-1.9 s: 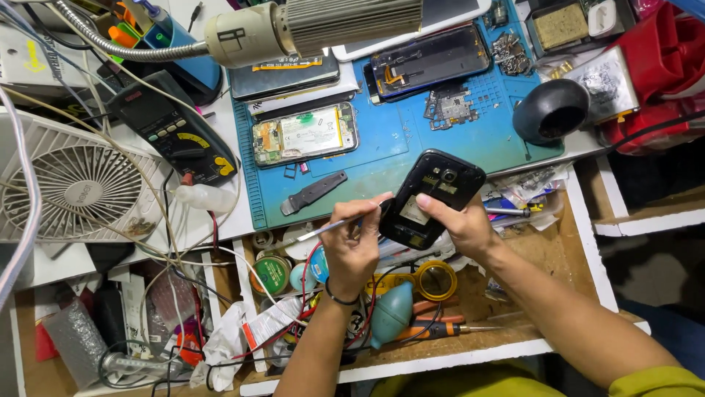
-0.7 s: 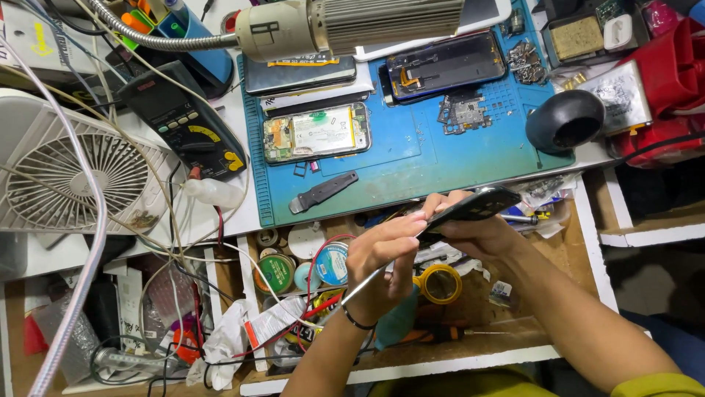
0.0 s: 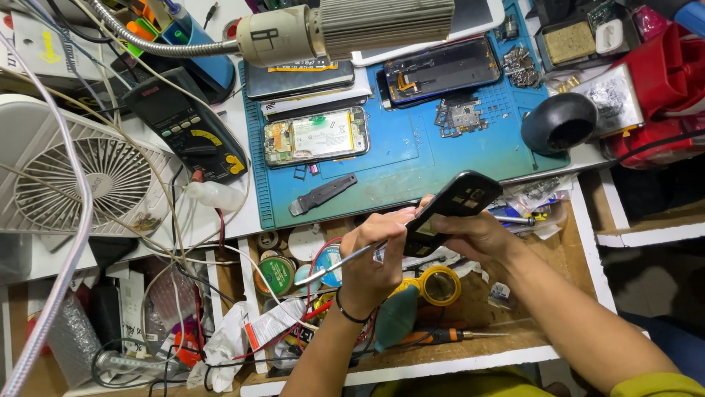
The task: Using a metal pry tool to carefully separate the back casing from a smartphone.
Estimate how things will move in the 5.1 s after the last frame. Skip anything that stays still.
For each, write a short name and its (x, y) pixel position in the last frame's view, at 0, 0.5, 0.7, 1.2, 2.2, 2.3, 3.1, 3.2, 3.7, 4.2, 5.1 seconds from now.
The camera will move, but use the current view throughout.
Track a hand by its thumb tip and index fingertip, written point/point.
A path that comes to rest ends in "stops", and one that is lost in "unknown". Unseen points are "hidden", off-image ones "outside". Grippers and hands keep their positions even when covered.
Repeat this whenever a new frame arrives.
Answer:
dark smartphone without back cover: (449, 212) (445, 209) (444, 213) (420, 200) (452, 189) (458, 180) (466, 173) (470, 173) (449, 188) (437, 208) (438, 221)
thin silver metal spudger: (347, 259) (297, 253) (347, 203) (365, 205) (361, 202) (358, 206) (341, 225) (354, 231) (331, 235) (344, 241) (341, 204)
left hand: (406, 229)/(406, 231) (336, 225)/(337, 224) (367, 212)/(375, 209) (400, 210)/(385, 225) (400, 206)/(371, 233) (382, 204)/(387, 221) (361, 204)/(366, 190) (378, 206)/(383, 194) (356, 207)/(359, 199) (383, 214)/(374, 209) (383, 202)/(377, 200)
right hand: (433, 225)/(425, 207) (429, 206)/(421, 187) (439, 209)/(432, 195) (437, 203)/(409, 182) (432, 213)/(417, 190) (439, 206)/(425, 183) (468, 167)/(437, 143) (469, 167)/(435, 150) (441, 214)/(434, 200) (428, 206)/(419, 193) (426, 220)/(418, 216)

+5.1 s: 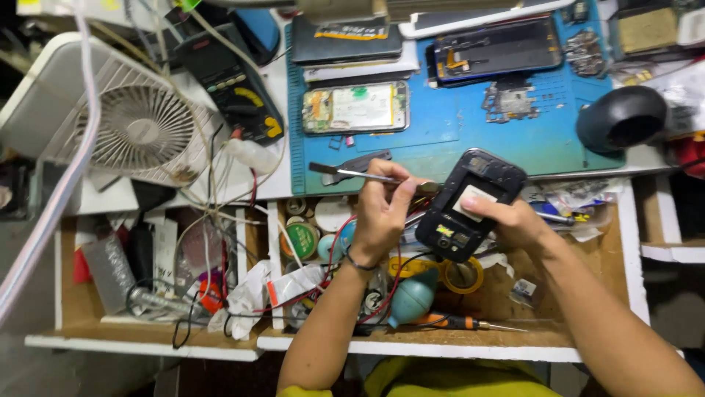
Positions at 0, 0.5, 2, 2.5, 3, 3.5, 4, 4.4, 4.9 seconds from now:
dark smartphone without back cover: (470, 205) (499, 162) (471, 173) (530, 140) (532, 139) (510, 147) (486, 114) (450, 113) (451, 117)
thin silver metal spudger: (372, 176) (343, 231) (373, 182) (384, 146) (418, 167) stops
left hand: (415, 180)/(409, 176) (368, 209)/(376, 201) (397, 174)/(378, 208) (364, 168)/(376, 168) (402, 175)/(405, 170) (473, 214)/(470, 187) (464, 180)/(465, 152) (409, 164)/(412, 146) (401, 166)/(411, 149)
right hand: (458, 203)/(449, 198) (511, 153)/(483, 140) (505, 155)/(439, 163) (578, 138)/(503, 139) (583, 135)/(504, 139) (554, 141)/(492, 126) (470, 161)/(465, 113) (471, 167)/(486, 111) (472, 171)/(486, 117)

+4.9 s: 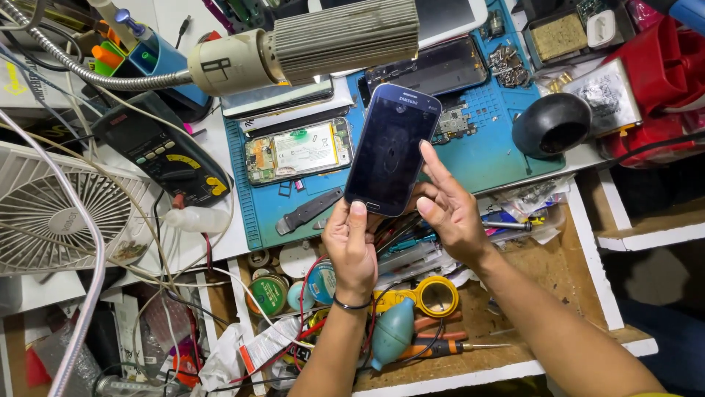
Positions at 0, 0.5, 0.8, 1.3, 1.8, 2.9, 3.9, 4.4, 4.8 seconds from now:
dark smartphone without back cover: (392, 150) (400, 148) (412, 155) (446, 170) (448, 169) (452, 171) (468, 161) (442, 177) (449, 185)
black-handled flat pry blade: (310, 211) (310, 211) (310, 211) (310, 211) (310, 211) (310, 211) (308, 204) (279, 190) (319, 203)
left hand: (354, 204)/(361, 185) (373, 210)/(376, 194) (374, 208)/(383, 195) (394, 213)/(402, 200) (396, 215)/(405, 201) (411, 217)/(418, 206) (316, 207)/(308, 196) (280, 198)/(266, 181) (307, 207)/(288, 186)
right hand: (421, 202)/(425, 146) (426, 197)/(427, 144) (428, 189)/(479, 130) (431, 179)/(446, 145) (431, 187)/(449, 146) (448, 183)/(421, 168) (520, 142)/(438, 125) (483, 149)/(411, 141) (477, 156)/(412, 154)

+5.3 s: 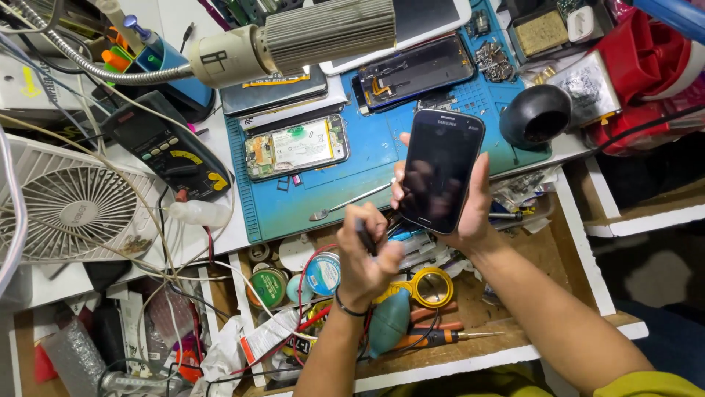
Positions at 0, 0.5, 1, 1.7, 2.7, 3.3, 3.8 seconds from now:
dark smartphone without back cover: (439, 171) (400, 158) (411, 164) (414, 168) (429, 179) (424, 197) (423, 216)
black-handled flat pry blade: (365, 236) (345, 215) (351, 214) (359, 224) (349, 210) (311, 216) (328, 208)
left hand: (398, 242)/(378, 234) (379, 201)/(357, 218) (379, 201)/(365, 222) (388, 208)/(372, 233) (360, 204)/(362, 201) (271, 205)/(306, 195) (329, 205)/(339, 184)
right hand: (493, 158)/(402, 140) (434, 161)/(427, 123) (443, 155)/(419, 134) (448, 156)/(421, 139) (428, 167)/(401, 146) (433, 174)/(386, 168) (444, 156)/(377, 194)

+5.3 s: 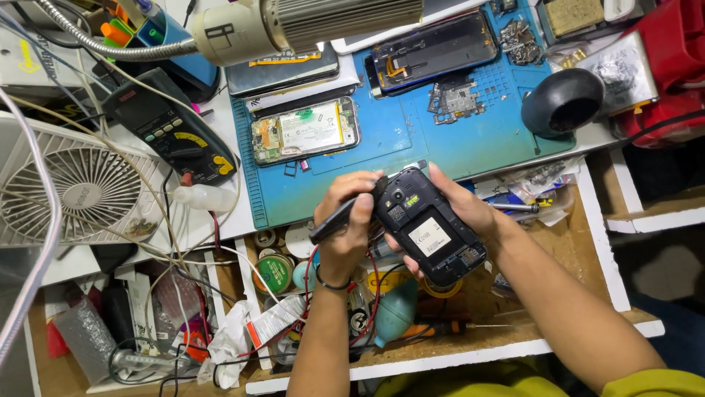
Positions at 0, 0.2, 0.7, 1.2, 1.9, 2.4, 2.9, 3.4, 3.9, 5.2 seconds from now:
dark smartphone without back cover: (430, 227) (428, 234) (402, 154) (451, 156) (436, 170) (432, 171) (428, 177) (430, 177) (426, 183) (451, 155)
black-handled flat pry blade: (345, 214) (333, 211) (302, 206) (312, 211) (379, 211) (366, 193) (350, 199) (356, 210) (360, 219) (353, 209)
left hand: (369, 193)/(376, 190) (357, 193)/(354, 209) (337, 179)/(317, 206) (295, 194)/(332, 192) (398, 187)/(397, 169) (385, 174)/(386, 162) (372, 182)/(374, 166) (377, 192)/(376, 174) (381, 195)/(376, 180) (365, 192)/(371, 176)
right hand: (430, 176)/(382, 227) (431, 170)/(377, 237) (500, 137)/(407, 142) (444, 150)/(422, 125) (418, 162)/(410, 153) (422, 166)/(414, 153) (414, 169)/(407, 166) (423, 175)/(408, 161) (416, 179)/(403, 172) (448, 148)/(424, 128)

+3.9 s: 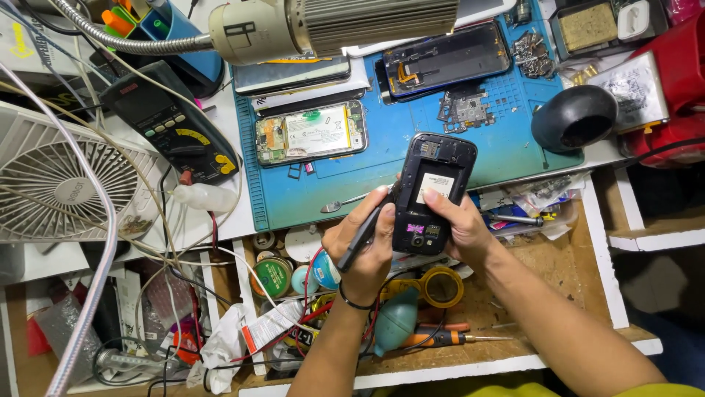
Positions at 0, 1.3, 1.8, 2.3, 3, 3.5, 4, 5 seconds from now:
dark smartphone without back cover: (433, 194) (462, 168) (460, 168) (462, 165) (451, 173) (452, 174) (446, 183) (399, 170)
black-handled flat pry blade: (367, 229) (360, 218) (336, 209) (346, 217) (368, 220) (374, 216) (371, 225) (293, 213)
left hand: (389, 206)/(385, 190) (372, 202)/(379, 185) (338, 192)/(359, 189) (363, 205)/(374, 200) (399, 203)/(392, 184) (395, 203)/(389, 186) (396, 207)/(393, 198) (330, 183)/(310, 220)
right hand: (423, 190)/(410, 181) (459, 160)/(435, 139) (458, 162)/(436, 140) (462, 161)/(440, 136) (444, 170)/(432, 149) (442, 166)/(431, 156) (434, 171)/(425, 167) (551, 142)/(432, 141)

